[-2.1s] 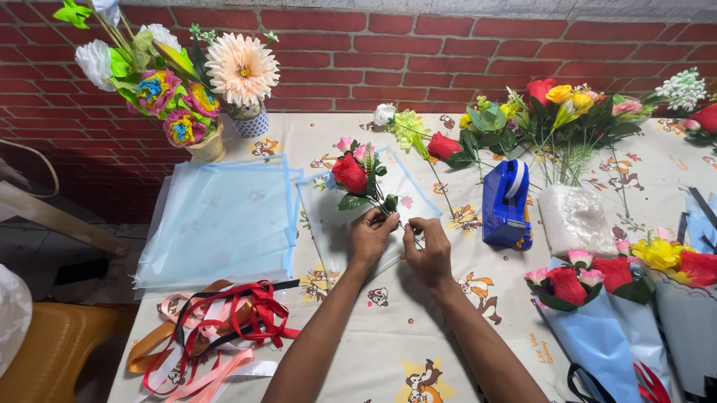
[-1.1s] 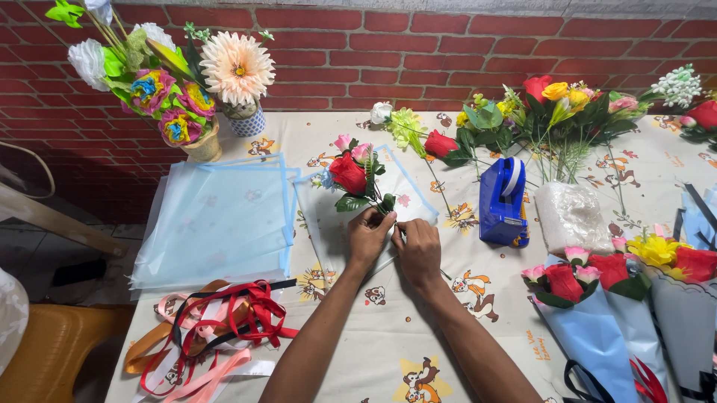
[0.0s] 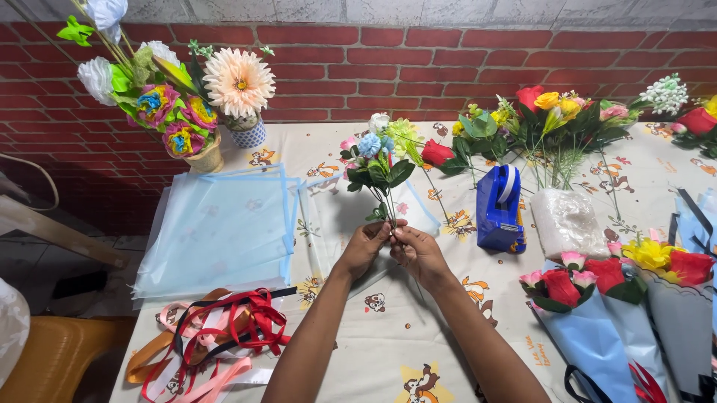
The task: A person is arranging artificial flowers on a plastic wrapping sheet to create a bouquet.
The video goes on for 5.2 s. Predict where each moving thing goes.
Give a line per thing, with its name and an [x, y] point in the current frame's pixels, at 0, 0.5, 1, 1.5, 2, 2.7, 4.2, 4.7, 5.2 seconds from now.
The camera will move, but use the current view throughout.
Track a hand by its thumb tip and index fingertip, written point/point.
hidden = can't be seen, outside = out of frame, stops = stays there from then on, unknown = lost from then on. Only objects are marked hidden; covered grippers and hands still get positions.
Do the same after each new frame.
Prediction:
artificial flower bunch with red rose: [379, 177] [362, 188] [347, 193] [368, 183] [375, 179] [377, 182] [411, 166] [425, 156] [386, 159]
translucent blue-edged wrapping sheet: [365, 219] [365, 219] [365, 219] [365, 219] [365, 219] [365, 219] [365, 219] [363, 224] [387, 240]
left hand: [395, 220]/[404, 228] [396, 227]/[389, 231] [397, 227]/[385, 232] [388, 218]/[389, 224] [389, 223]/[384, 227] [391, 224]/[382, 225] [393, 221]/[402, 219] [370, 278]/[368, 247] [415, 303]/[387, 255]
right hand: [395, 231]/[394, 232] [393, 240]/[392, 243] [388, 240]/[391, 246] [392, 233]/[389, 239] [386, 236]/[381, 240] [385, 238]/[378, 241] [408, 225]/[403, 225] [423, 216]/[415, 216] [382, 211]/[377, 211]

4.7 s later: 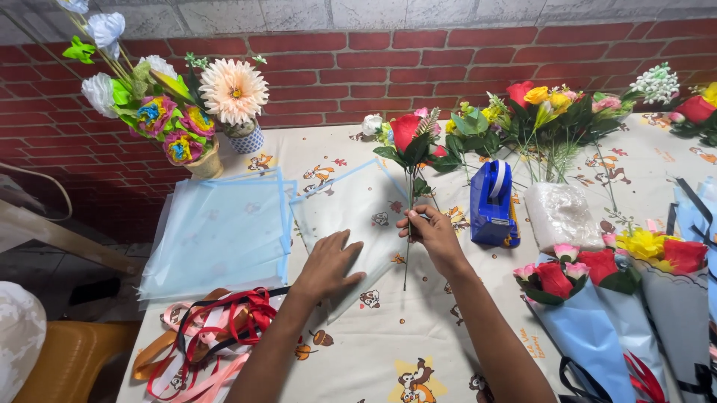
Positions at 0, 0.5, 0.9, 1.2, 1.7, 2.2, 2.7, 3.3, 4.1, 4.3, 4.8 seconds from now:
artificial flower bunch with red rose: [411, 154] [374, 159] [375, 173] [378, 179] [370, 185] [378, 181] [379, 182] [364, 183] stops
translucent blue-edged wrapping sheet: [354, 222] [377, 237] stops
left hand: [362, 274]/[361, 245] [404, 297]/[378, 252] [384, 278]/[370, 254] [342, 270]/[336, 265] [363, 229]/[351, 222] [361, 226]/[357, 214] [362, 223]/[334, 208] [371, 224]/[375, 220] [376, 229]/[378, 218] [376, 228]/[377, 220] [373, 228]/[371, 218]
right hand: [412, 213]/[405, 213] [373, 209]/[368, 209] [383, 215]/[375, 212] [378, 226]/[385, 215] [377, 230]/[380, 231] [380, 228]/[384, 226] [382, 229]/[382, 226] [375, 234]/[374, 229] [378, 236]/[380, 229] [378, 236]/[382, 234] [390, 231]/[389, 225]

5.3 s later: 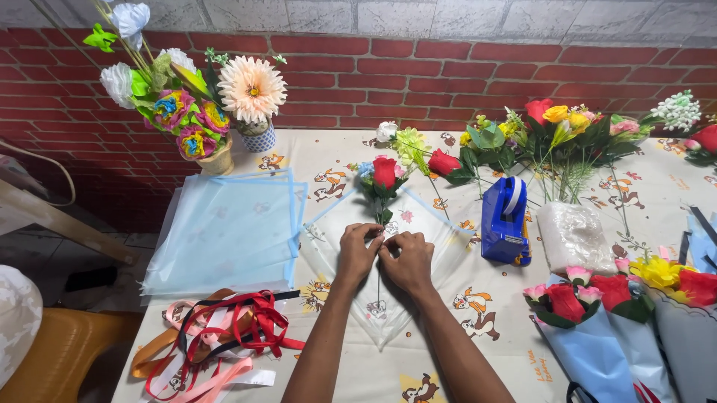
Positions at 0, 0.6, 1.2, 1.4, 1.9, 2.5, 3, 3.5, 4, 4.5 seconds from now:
artificial flower bunch with red rose: [382, 190] [390, 191] [393, 190] [399, 190] [394, 189] [392, 190] [391, 192] [389, 192] stops
right hand: [383, 248]/[385, 249] [390, 245]/[386, 244] [391, 243]/[389, 230] [391, 241]/[389, 229] [392, 236]/[388, 229] [392, 236]/[390, 228] [392, 236]/[388, 229] [390, 240]/[386, 233] [392, 243]/[385, 235] [387, 243]/[385, 239]

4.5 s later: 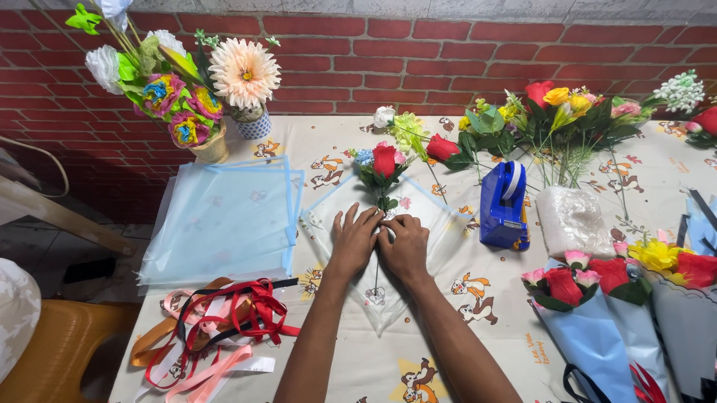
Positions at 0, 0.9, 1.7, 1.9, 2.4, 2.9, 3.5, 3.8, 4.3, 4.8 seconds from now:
left hand: [376, 236]/[382, 213] [379, 247]/[385, 215] [378, 247]/[384, 218] [377, 246]/[384, 217] [389, 268]/[385, 220] stops
right hand: [384, 229]/[382, 226] [385, 231]/[383, 227] [384, 233]/[384, 232] [385, 235]/[385, 233] [398, 232]/[387, 235] [400, 223]/[400, 216] [534, 206]/[526, 211] [504, 210]/[510, 215] [508, 216]/[511, 222] [511, 240]/[510, 241]

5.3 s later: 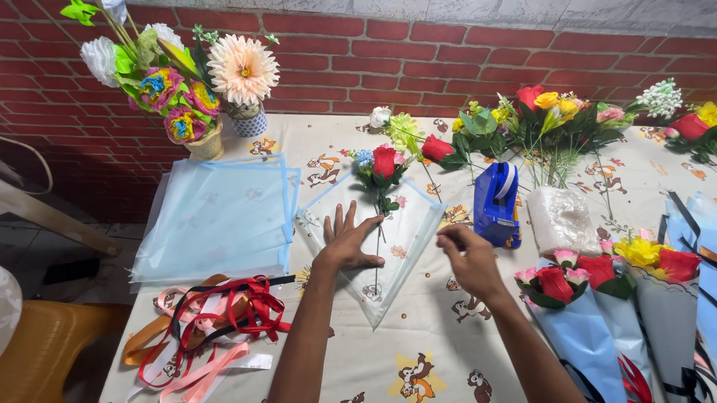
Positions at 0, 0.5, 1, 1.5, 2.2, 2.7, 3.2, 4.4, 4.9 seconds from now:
left hand: [388, 266]/[382, 217] [387, 264]/[383, 215] [384, 263]/[381, 215] [384, 264]/[381, 217] [387, 236]/[381, 219] [378, 233]/[380, 223] [385, 233]/[359, 197] [382, 231]/[349, 192] [382, 230]/[350, 192]
right hand: [439, 238]/[435, 232] [384, 236]/[384, 225] [378, 229]/[387, 219] [376, 229]/[396, 217] [385, 235]/[399, 227] [386, 236]/[399, 228] [380, 237]/[394, 225] [385, 232]/[398, 223] [376, 230]/[395, 219]

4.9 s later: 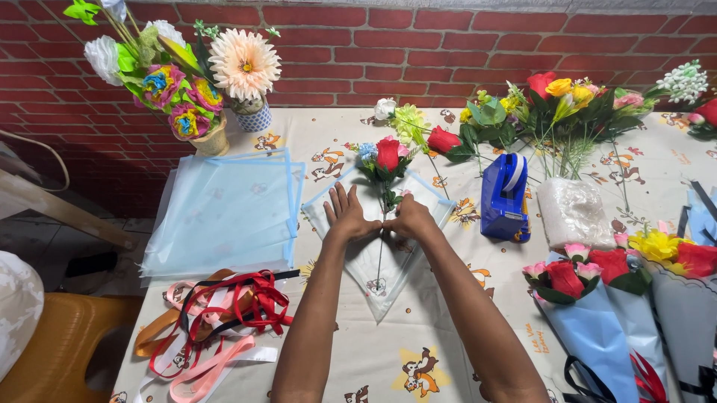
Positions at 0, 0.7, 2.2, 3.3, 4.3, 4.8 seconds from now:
left hand: [386, 223]/[353, 185] [383, 225]/[353, 186] [386, 222]/[352, 186] [378, 219]/[370, 191] [368, 218]/[366, 190] [417, 283]/[410, 270]
right hand: [380, 224]/[399, 212] [389, 225]/[403, 215] [387, 228]/[403, 215] [397, 215]/[395, 207] [401, 224]/[397, 206] [443, 212]/[431, 205]

